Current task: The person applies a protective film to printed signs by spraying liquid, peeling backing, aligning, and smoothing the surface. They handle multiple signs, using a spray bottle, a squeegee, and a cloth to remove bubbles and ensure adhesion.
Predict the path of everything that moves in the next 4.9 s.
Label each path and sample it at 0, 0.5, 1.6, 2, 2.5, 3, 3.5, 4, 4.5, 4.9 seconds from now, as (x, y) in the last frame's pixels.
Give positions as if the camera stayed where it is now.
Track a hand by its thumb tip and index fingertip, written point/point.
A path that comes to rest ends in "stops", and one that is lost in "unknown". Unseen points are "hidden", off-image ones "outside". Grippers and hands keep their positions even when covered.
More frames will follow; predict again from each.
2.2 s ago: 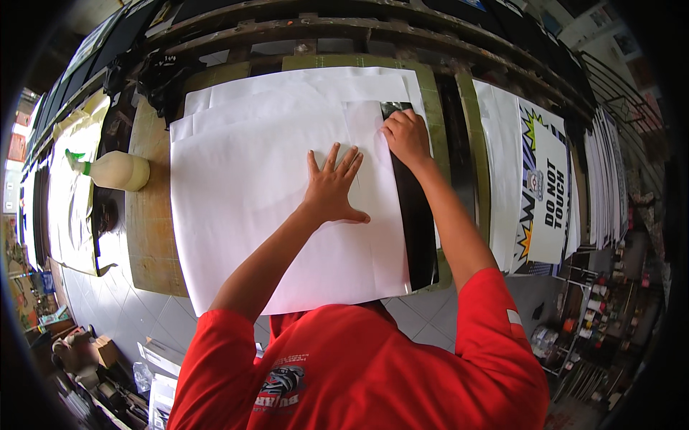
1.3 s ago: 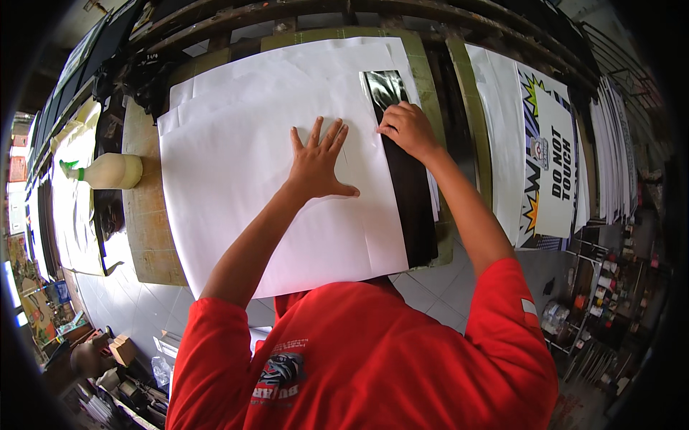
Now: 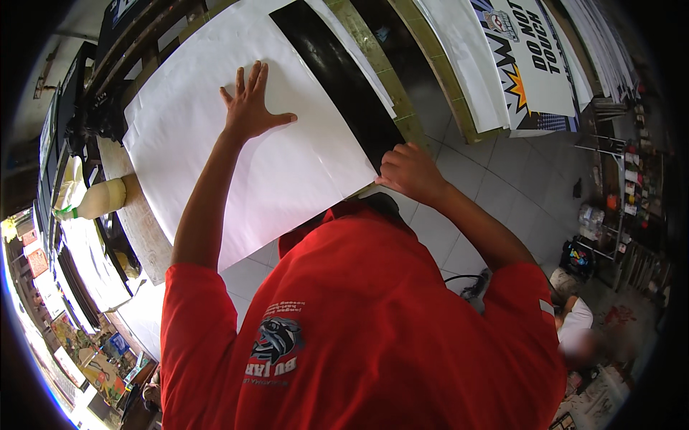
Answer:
DO NOT TOUCH vinyl sheet with white backing: (261, 140) (243, 158) (292, 118) stops
DO NOT TOUCH sign board: (530, 45) (530, 45) (530, 45) (523, 47) (546, 48) (547, 33) (470, 19) (466, 25) (465, 20) (493, 27)
right hand: (380, 183)/(391, 177) (373, 193)/(373, 166) (567, 139)/(571, 142) (566, 118)/(563, 119) (585, 115)/(584, 113) (563, 149)/(563, 128) (502, 210)/(498, 209) (486, 228)/(485, 227) (496, 220)/(497, 217) (481, 217)/(480, 215)

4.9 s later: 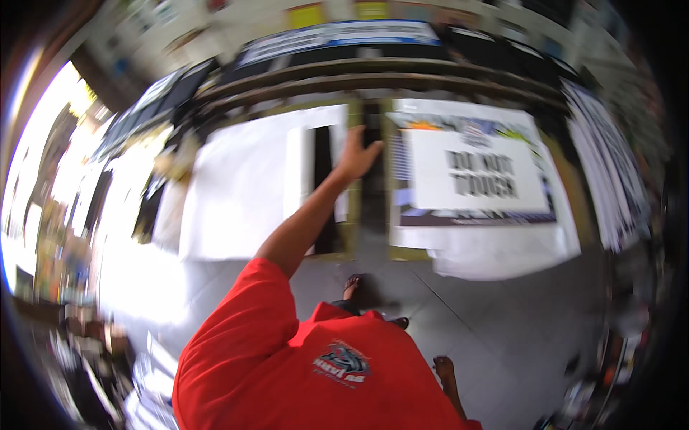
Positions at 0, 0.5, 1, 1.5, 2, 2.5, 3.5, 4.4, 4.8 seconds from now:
spray bottle with green nozzle: (174, 163) (174, 163) (165, 166) (250, 203) (491, 312) (536, 307) (552, 282) (554, 267) (553, 255)
left hand: (378, 144)/(360, 127) (158, 165)/(141, 178) (156, 152)/(154, 150) (230, 183)/(227, 160) (489, 332)/(494, 318) (538, 288)/(544, 278) (519, 216)/(519, 197) (521, 217)/(519, 196) unknown
right hand: (432, 358)/(434, 358) (410, 324)/(417, 319) (338, 314)/(350, 306) (270, 277)/(303, 232) (484, 328)/(511, 297) (550, 279)/(556, 264) (558, 238)/(557, 244) (560, 217)/(560, 225) (557, 204)/(557, 212)

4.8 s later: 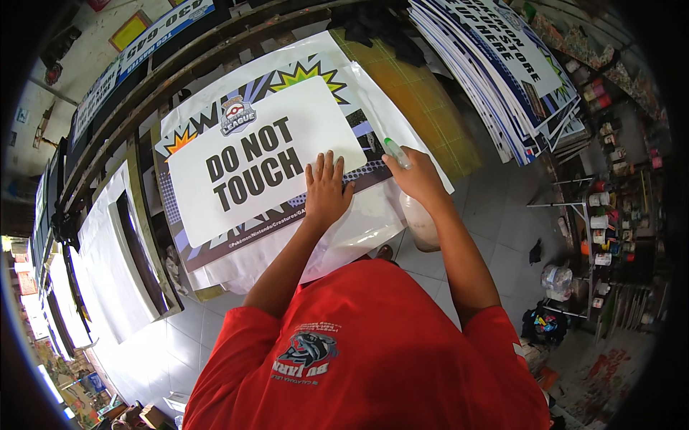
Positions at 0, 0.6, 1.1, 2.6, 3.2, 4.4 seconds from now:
spray bottle with green nozzle: (417, 213) (412, 177) (403, 139) (410, 256) (411, 183) (168, 364)
right hand: (385, 158)/(397, 162) (375, 122)/(385, 129) (358, 88)/(372, 92) (387, 209)/(395, 210) (377, 127)/(390, 129) (169, 394)/(130, 356)

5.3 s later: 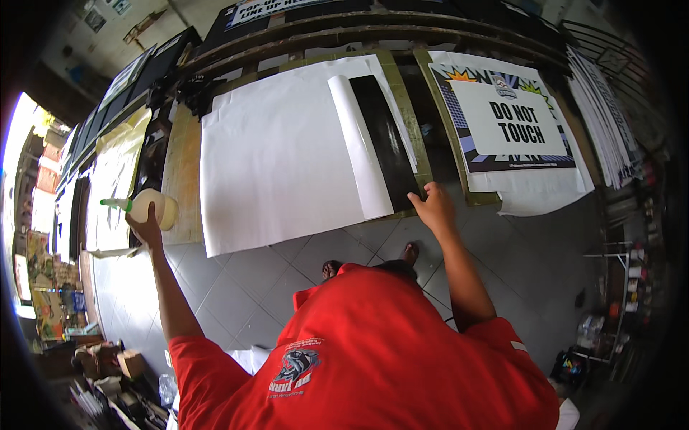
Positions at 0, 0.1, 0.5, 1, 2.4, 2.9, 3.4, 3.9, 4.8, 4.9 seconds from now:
DO NOT TOUCH vinyl sheet with white backing: (301, 161) (304, 159) (296, 162) (269, 155) (289, 64) (428, 60) (499, 117) (499, 133) stops
left hand: (152, 202)/(128, 208) (157, 197)/(133, 201) (159, 201)/(137, 206) (245, 198)/(199, 163) unknown
right hand: (412, 196)/(427, 189) (414, 197)/(429, 191) (412, 191)/(424, 182) (363, 110)/(377, 87) (510, 171)/(510, 155) (565, 176)/(566, 166) (551, 179)/(550, 182) (561, 176)/(561, 177) (559, 181)/(555, 185) (558, 182)/(555, 185)

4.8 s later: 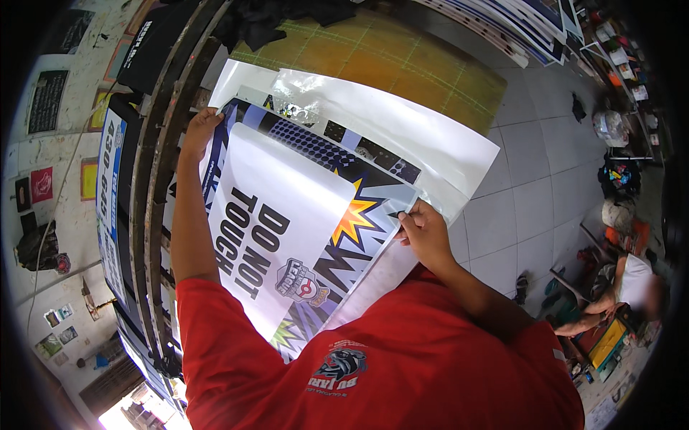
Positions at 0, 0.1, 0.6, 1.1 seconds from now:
DO NOT TOUCH vinyl sheet with white backing: (282, 231) (282, 231) (283, 234) (263, 267)
left hand: (221, 116)/(221, 114) (222, 115)/(222, 114) (207, 119)/(209, 113) (130, 198)/(130, 189)
right hand: (400, 214)/(401, 215) (400, 214)/(402, 216) (400, 223)/(402, 218) (385, 295)/(381, 291)

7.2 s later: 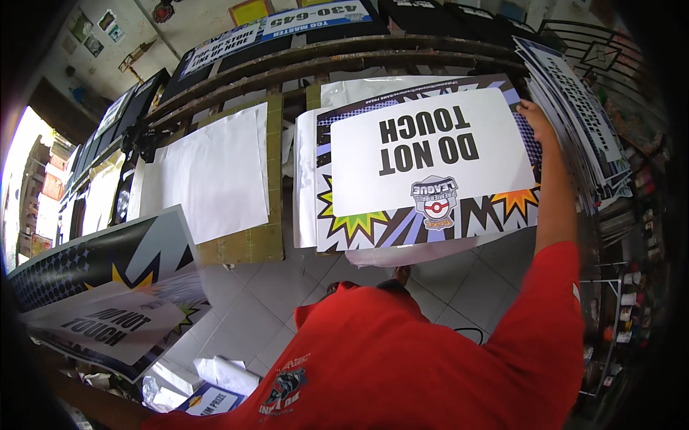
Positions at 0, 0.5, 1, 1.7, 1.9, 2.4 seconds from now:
DO NOT TOUCH vinyl sheet with white backing: hidden hidden (111, 320) (104, 196) (85, 156) (145, 225)
DO NOT TOUCH sign board: (425, 156) (418, 172) (419, 165) (309, 186) stops
right hand: (518, 106)/(517, 101) (496, 136)/(497, 131) (469, 132)/(474, 116) (171, 137)/(180, 132) (130, 57)/(134, 44) (208, 121)/(206, 108)

